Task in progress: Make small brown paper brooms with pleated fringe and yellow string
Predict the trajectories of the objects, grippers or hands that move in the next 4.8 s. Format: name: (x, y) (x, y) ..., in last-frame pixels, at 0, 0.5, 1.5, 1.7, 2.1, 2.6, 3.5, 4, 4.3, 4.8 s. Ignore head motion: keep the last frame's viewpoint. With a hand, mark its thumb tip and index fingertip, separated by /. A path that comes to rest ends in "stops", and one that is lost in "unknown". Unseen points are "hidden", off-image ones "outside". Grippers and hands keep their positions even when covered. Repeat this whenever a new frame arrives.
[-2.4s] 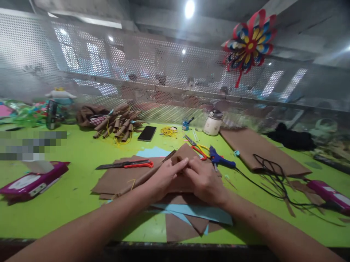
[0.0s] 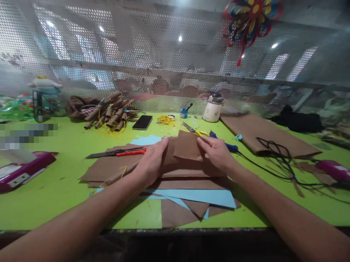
small brown paper piece: (171, 149) (165, 140) (162, 141) (164, 141) (161, 137) (182, 156) (184, 160) (187, 164) (186, 167) (185, 171)
small brown paper piece: (189, 146) (203, 139) (181, 146) (181, 148) (178, 149) hidden hidden hidden hidden hidden
left hand: (169, 138)/(178, 140) (156, 131)/(159, 129) (152, 138)/(150, 128) (156, 138)/(155, 126) (153, 132)/(149, 122) (179, 143)/(175, 140) (182, 149)/(184, 146) (182, 145)/(181, 149) (182, 148)/(183, 153) (184, 157)/(183, 160)
right hand: (198, 141)/(193, 143) (206, 137)/(206, 128) (185, 143)/(184, 134) (187, 141)/(187, 134) (192, 143)/(189, 144) (189, 143)/(187, 143) (191, 149)/(188, 144) (194, 151)/(192, 148) (192, 154)/(190, 152) (191, 155)/(186, 151)

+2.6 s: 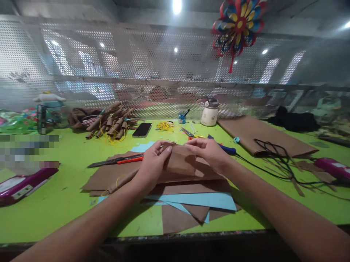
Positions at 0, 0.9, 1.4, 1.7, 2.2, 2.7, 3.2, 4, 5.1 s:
small brown paper piece: (181, 160) (183, 165) (186, 168) (185, 171) (184, 175) (184, 174) (186, 175) (183, 173) (188, 175)
left hand: (177, 148)/(174, 146) (180, 154)/(182, 151) (180, 150)/(180, 154) (180, 153)/(182, 158) (183, 162)/(182, 165) (186, 161)/(182, 168) (185, 161)/(181, 169) (184, 160)/(180, 168) (188, 161)/(189, 172)
right hand: (187, 147)/(185, 148) (189, 153)/(186, 148) (192, 155)/(190, 152) (190, 158)/(189, 157) (190, 159)/(185, 156) (185, 159)/(186, 160) (186, 157)/(188, 159) (184, 152)/(189, 157) (187, 153)/(188, 158)

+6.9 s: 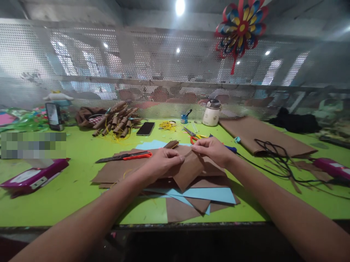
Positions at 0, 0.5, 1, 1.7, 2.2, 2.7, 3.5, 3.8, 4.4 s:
small brown paper piece: (188, 170) (187, 170) (187, 169) (193, 164) (190, 167) (188, 168) (187, 174) (186, 174) (189, 174)
left hand: (187, 158)/(179, 167) (186, 157)/(181, 166) (183, 158)/(174, 164) (185, 156)/(181, 165) (183, 158)/(175, 164) (183, 157)/(178, 165) (187, 161)/(187, 167) stops
right hand: (192, 147)/(198, 154) (187, 153)/(191, 155) (185, 152)/(190, 155) (196, 149)/(197, 151) (193, 150)/(196, 154) (191, 152)/(195, 156) (188, 160)/(192, 163) stops

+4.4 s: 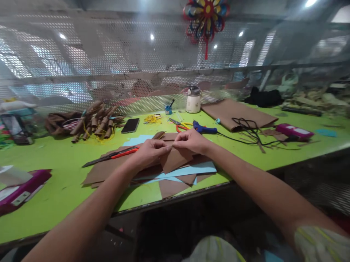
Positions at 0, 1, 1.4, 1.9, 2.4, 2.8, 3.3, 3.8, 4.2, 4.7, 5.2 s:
small brown paper piece: (176, 159) (178, 152) (177, 151) (174, 152) (175, 153) (174, 157) (178, 158) (174, 158) (172, 160) (175, 162) (173, 163)
left hand: (172, 149)/(170, 153) (168, 147)/(163, 151) (166, 146)/(164, 149) (161, 139)/(164, 144) (169, 143)/(166, 153) (170, 146)/(162, 157) (172, 149)/(166, 159) (171, 148)/(161, 157) (170, 148)/(161, 156) (172, 150)/(164, 158) (173, 150)/(170, 158)
right hand: (174, 145)/(176, 147) (179, 138)/(184, 141) (180, 137)/(186, 141) (178, 139)/(182, 142) (177, 139)/(181, 142) (174, 145)/(176, 146) (174, 145)/(180, 148) (176, 141)/(182, 145) (175, 144)/(178, 145) (174, 146)/(180, 149) (172, 148)/(179, 150)

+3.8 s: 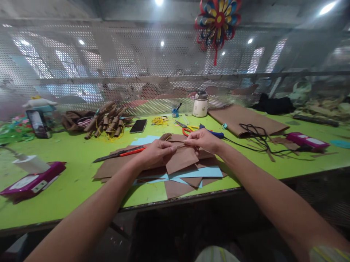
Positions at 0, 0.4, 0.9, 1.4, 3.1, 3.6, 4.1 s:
left hand: (179, 149)/(168, 157) (177, 149)/(168, 156) (179, 151)/(171, 159) (180, 151)/(177, 159) (176, 147)/(169, 155) (177, 150)/(176, 154) (172, 136)/(176, 142)
right hand: (184, 143)/(189, 147) (183, 145)/(185, 146) (181, 147)/(187, 151) (180, 149)/(186, 152) (185, 138)/(192, 146) (186, 149)/(180, 145) (180, 147)/(180, 150)

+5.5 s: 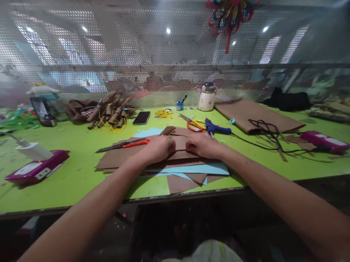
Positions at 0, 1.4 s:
small brown paper piece: (181, 148) (178, 156)
left hand: (170, 150)/(172, 153) (180, 146)/(170, 153)

